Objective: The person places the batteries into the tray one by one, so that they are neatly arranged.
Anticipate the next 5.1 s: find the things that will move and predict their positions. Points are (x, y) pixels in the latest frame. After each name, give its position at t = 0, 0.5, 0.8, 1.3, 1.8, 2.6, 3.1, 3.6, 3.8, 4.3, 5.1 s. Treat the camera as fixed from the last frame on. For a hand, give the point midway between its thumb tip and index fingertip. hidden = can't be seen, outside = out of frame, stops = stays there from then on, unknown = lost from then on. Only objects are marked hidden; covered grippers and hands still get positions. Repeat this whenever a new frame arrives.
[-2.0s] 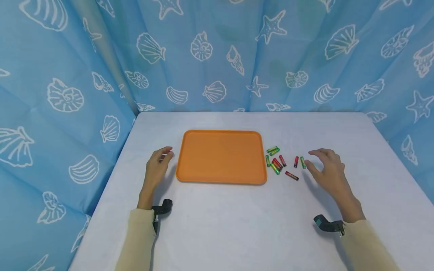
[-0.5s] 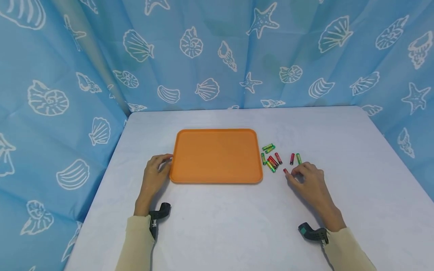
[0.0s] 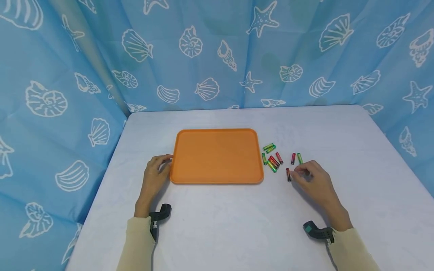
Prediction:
red and black battery: (288, 175) (288, 175) (288, 175) (286, 171) (280, 167) (250, 158) (231, 154) (218, 156) (216, 155) (206, 155) (187, 155)
right hand: (293, 172) (289, 175) (288, 175) (287, 172) (279, 168) (252, 158) (233, 155) (221, 156) (219, 155) (208, 157) (191, 157)

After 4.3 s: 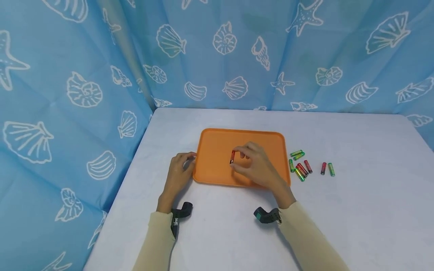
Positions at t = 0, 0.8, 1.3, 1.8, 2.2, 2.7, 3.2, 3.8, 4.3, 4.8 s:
red and black battery: (233, 157) (210, 154) (203, 151) (201, 150) (200, 151) (199, 152) (199, 155) (213, 158) stops
right hand: (235, 158) (216, 157) (209, 154) (206, 154) (206, 156) (205, 156) (206, 156) (224, 151) (261, 158) (292, 158)

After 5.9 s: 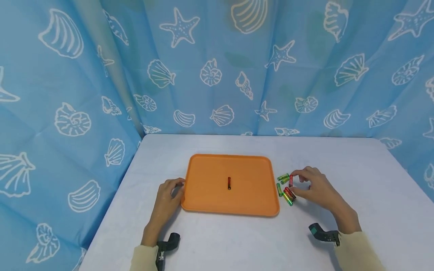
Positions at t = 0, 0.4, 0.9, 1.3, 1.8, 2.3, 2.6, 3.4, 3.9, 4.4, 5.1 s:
red and black battery: (229, 183) (229, 183) (245, 185) (237, 183) (226, 182) (218, 181) (212, 181) (203, 179) (198, 178) (193, 178) (187, 177)
red and black battery: (291, 181) (263, 185) (251, 183) (243, 183) (233, 181) (225, 181) (221, 181) (210, 179) (204, 178) (198, 177) (191, 177)
right hand: (290, 182) (265, 185) (252, 185) (245, 184) (236, 181) (228, 181) (224, 181) (213, 180) (207, 180) (202, 178) (197, 178)

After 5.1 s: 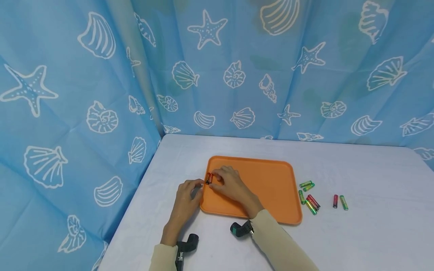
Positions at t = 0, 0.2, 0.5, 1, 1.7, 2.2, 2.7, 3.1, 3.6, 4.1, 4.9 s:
right hand: (215, 180) (215, 180) (216, 179) (215, 179) (216, 179) (216, 179) (224, 179) (245, 185) (283, 188) (323, 190) (334, 198)

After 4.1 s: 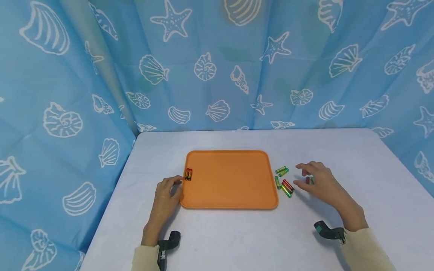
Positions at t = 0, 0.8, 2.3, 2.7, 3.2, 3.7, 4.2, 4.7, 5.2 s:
red and black battery: (307, 181) (307, 181) (264, 178) (252, 179) (238, 179) (226, 178) (216, 178) (208, 178) (204, 176)
right hand: (295, 175) (305, 181) (265, 178) (253, 181) (240, 181) (229, 180) (219, 180) (211, 179) (207, 178)

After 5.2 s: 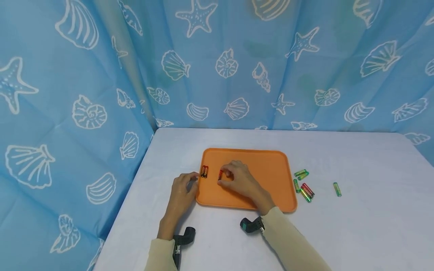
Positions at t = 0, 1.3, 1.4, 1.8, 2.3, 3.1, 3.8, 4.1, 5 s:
red and black battery: (220, 175) (213, 173) stops
right hand: (223, 177) (216, 175) (216, 175) (214, 175) (216, 172) (258, 181) (310, 187) stops

